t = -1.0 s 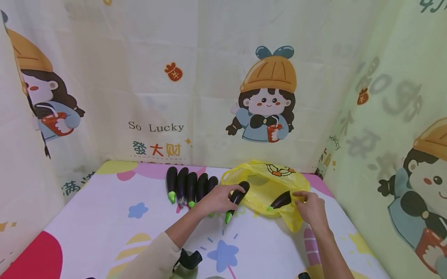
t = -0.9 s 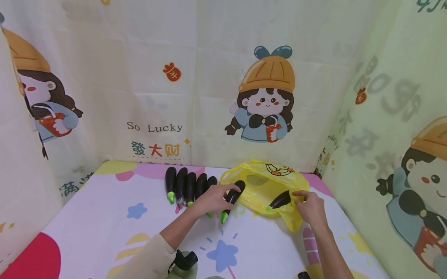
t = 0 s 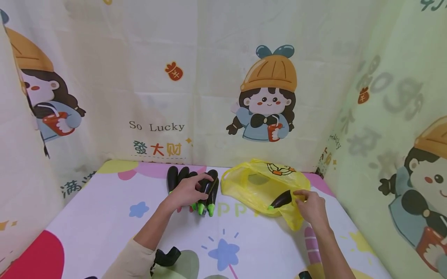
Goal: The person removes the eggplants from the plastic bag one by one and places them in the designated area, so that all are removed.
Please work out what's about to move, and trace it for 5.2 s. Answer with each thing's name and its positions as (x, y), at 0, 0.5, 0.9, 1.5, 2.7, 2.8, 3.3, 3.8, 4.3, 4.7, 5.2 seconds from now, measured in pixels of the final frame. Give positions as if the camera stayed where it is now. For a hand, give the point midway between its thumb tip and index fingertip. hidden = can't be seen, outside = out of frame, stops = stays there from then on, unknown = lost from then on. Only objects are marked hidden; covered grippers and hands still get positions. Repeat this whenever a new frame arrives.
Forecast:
dark purple eggplant with green stem: (207, 189) (199, 186) (194, 184) (188, 181) (165, 176) (164, 176) (161, 180) stops
left hand: (209, 190) (201, 187) (196, 184) (189, 181) (165, 175) (163, 175) (160, 178) stops

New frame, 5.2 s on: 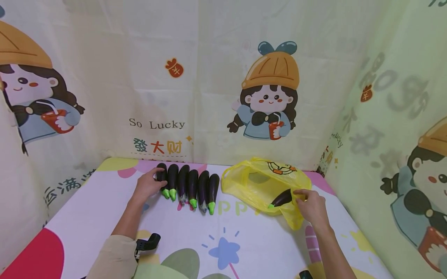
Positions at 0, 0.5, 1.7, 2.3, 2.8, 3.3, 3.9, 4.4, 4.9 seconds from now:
dark purple eggplant with green stem: (283, 198) (283, 198) (283, 198) (283, 198) (283, 198) (284, 198) (284, 198) (281, 196) (275, 192)
left hand: (161, 177) (160, 175) (230, 186) (253, 195) (272, 202) (283, 203) (282, 202) (277, 200) (270, 197)

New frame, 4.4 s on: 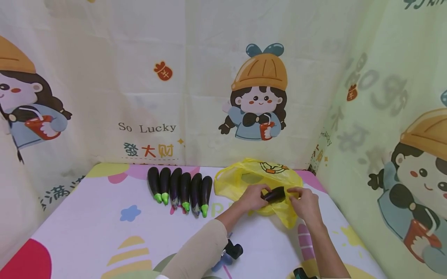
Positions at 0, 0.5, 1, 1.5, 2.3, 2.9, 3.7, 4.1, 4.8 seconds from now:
dark purple eggplant with green stem: (273, 195) (267, 191) (259, 188) (245, 188) (211, 184) (171, 174) (147, 174) (138, 178) (140, 183)
left hand: (270, 200) (262, 197) (254, 193) (240, 194) (206, 190) (166, 179) (142, 178) (135, 182) (139, 188)

